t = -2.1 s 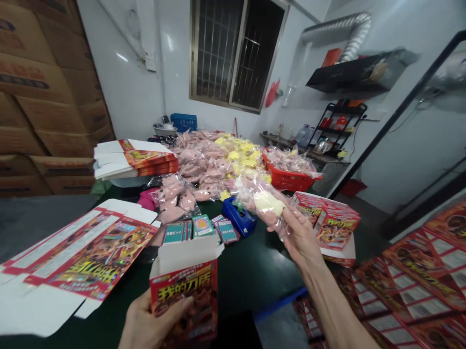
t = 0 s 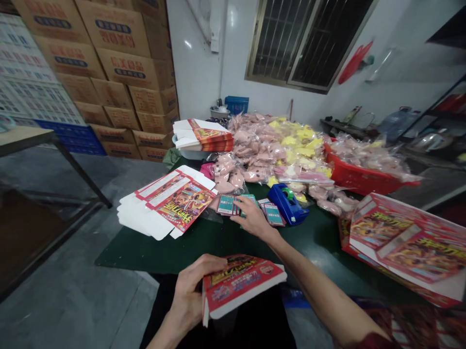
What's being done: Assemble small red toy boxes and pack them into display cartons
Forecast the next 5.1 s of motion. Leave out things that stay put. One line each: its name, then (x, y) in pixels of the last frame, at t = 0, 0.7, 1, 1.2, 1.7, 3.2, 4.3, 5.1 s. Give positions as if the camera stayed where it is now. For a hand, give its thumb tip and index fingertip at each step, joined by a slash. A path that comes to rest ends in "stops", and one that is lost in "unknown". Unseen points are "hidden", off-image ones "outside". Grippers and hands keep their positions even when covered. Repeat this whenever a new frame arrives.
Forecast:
small red toy box: (242, 283) (239, 276) (240, 273) (239, 271) (238, 271) (235, 257) (233, 250) (250, 245)
bunch of colorful cards: hidden (226, 203) (227, 205) (228, 206) (253, 203) (287, 190) (235, 242) hidden
left hand: (230, 289)/(229, 271) (229, 282)/(228, 267) (229, 282)/(228, 266) (229, 281)/(228, 264) (229, 278)/(227, 263) (229, 270)/(221, 258) (224, 260)/(207, 230) (227, 238)/(238, 228)
right hand: (233, 217)/(232, 204) (228, 208)/(229, 213) (226, 210)/(228, 216) (228, 211)/(229, 213) (261, 205)/(253, 202) (297, 190)/(299, 180) (258, 254)/(273, 232) (265, 253)/(276, 230)

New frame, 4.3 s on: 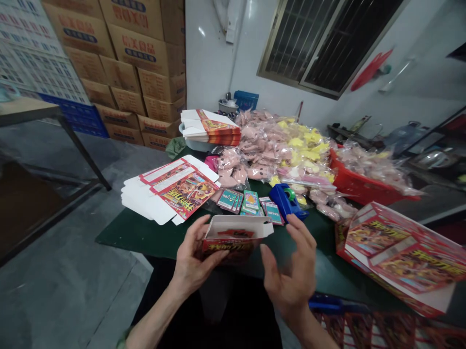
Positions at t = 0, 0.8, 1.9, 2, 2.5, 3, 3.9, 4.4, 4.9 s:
small red toy box: (234, 240) (252, 237) (257, 246) (258, 246) (252, 246) (250, 244) (252, 245) (242, 231) (242, 231)
left hand: (225, 249)/(210, 219) (231, 229)/(242, 219) (238, 236)/(237, 233) (245, 240)/(239, 233) (239, 237)/(242, 240) (244, 250)/(247, 233) (242, 258)/(247, 244) (233, 235)/(233, 221) (233, 235)/(233, 222)
right hand: (260, 246)/(278, 226) (264, 247)/(278, 226) (280, 264)/(278, 246) (280, 260)/(278, 246) (275, 260)/(271, 247) (256, 259)/(270, 243) (256, 261)/(269, 250) (317, 207)/(313, 207) unknown

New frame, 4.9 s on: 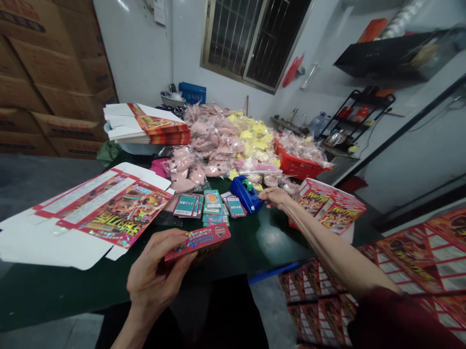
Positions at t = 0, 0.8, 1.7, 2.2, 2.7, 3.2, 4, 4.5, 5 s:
small red toy box: (199, 244) (207, 246) (201, 277) (211, 290) (317, 281) (362, 211) (329, 196) (315, 206) (315, 206)
small red toy box: (109, 208) (109, 208) (109, 208) (109, 208) (109, 208) (109, 208) (109, 208) (109, 208) (129, 215)
left hand: (190, 251)/(186, 238) (191, 248)/(186, 238) (193, 257)/(195, 241) (198, 253)/(207, 237) (258, 278)/(284, 264) (304, 250)/(320, 233) (299, 246)/(312, 235) (163, 216)/(171, 200) (122, 230)/(97, 206)

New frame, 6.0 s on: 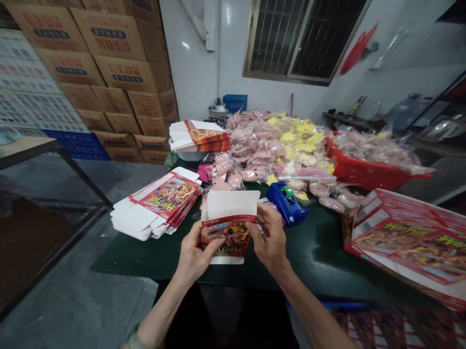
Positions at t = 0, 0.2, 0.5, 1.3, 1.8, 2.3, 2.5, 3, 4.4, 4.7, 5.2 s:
small red toy box: (229, 231) (229, 234) (233, 235) (237, 237) (237, 236) (235, 242) (236, 242) (236, 238) (242, 230) (241, 233) (239, 238)
left hand: (222, 238)/(214, 222) (217, 233)/(204, 212) (205, 221)/(210, 210) (225, 236)/(231, 224) (220, 232)/(235, 222) (229, 239)/(233, 228) (229, 238)/(218, 217) (230, 237)/(220, 221) (233, 243)/(243, 231) (231, 243)/(246, 232) (227, 256)/(228, 239)
right hand: (249, 222)/(256, 205) (251, 233)/(247, 221) (262, 221)/(259, 210) (261, 229)/(257, 226) (263, 230)/(253, 224) (295, 213)/(297, 200) (303, 203)/(303, 204) (300, 200)/(299, 202) (244, 237)/(246, 257) (236, 249)/(240, 267) (252, 250)/(258, 239)

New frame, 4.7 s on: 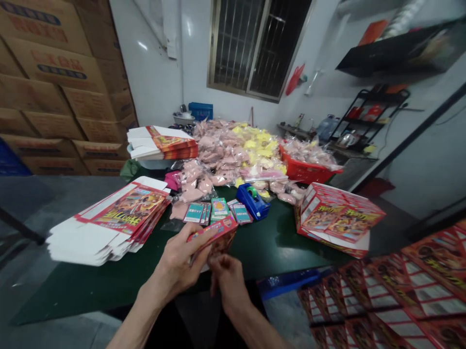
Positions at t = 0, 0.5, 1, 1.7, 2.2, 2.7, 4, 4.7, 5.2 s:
small red toy box: (215, 238) (209, 245) (204, 238) (208, 242) (211, 245) (214, 249) (215, 240) (207, 238) (186, 244)
bagged pink and yellow toy: hidden hidden hidden (279, 184) (285, 185) (286, 181) (214, 195) hidden hidden
left hand: (205, 243)/(217, 230) (201, 256)/(201, 239) (183, 231)/(181, 215) (199, 244)/(197, 228) unknown
right hand: (210, 250)/(214, 267) (225, 248)/(230, 238) (227, 247)/(236, 246) (269, 187)/(270, 188) (272, 184)/(277, 183) (302, 164)/(294, 167) (203, 206)/(187, 194) (225, 219)/(218, 207) (204, 254)/(199, 236)

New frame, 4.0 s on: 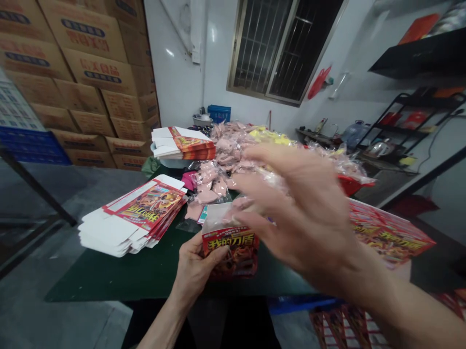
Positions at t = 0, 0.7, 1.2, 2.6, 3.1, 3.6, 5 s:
small red toy box: (231, 247) (223, 244) (202, 248) (170, 252) (166, 255) (168, 255) (216, 245)
bunch of colorful cards: hidden hidden hidden (254, 202) (235, 209) (233, 209) hidden
left hand: (228, 247)/(225, 232) (224, 248)/(220, 231) (200, 258)/(181, 233) (171, 259)/(159, 250) (165, 260)/(154, 252) (164, 257)/(154, 250) (214, 259)/(196, 227)
right hand: (230, 216)/(213, 201) (244, 227)/(238, 214) (221, 262)/(217, 243) (260, 204)/(253, 199) (233, 217)/(232, 212) (233, 215)/(232, 215) (221, 252)/(223, 238)

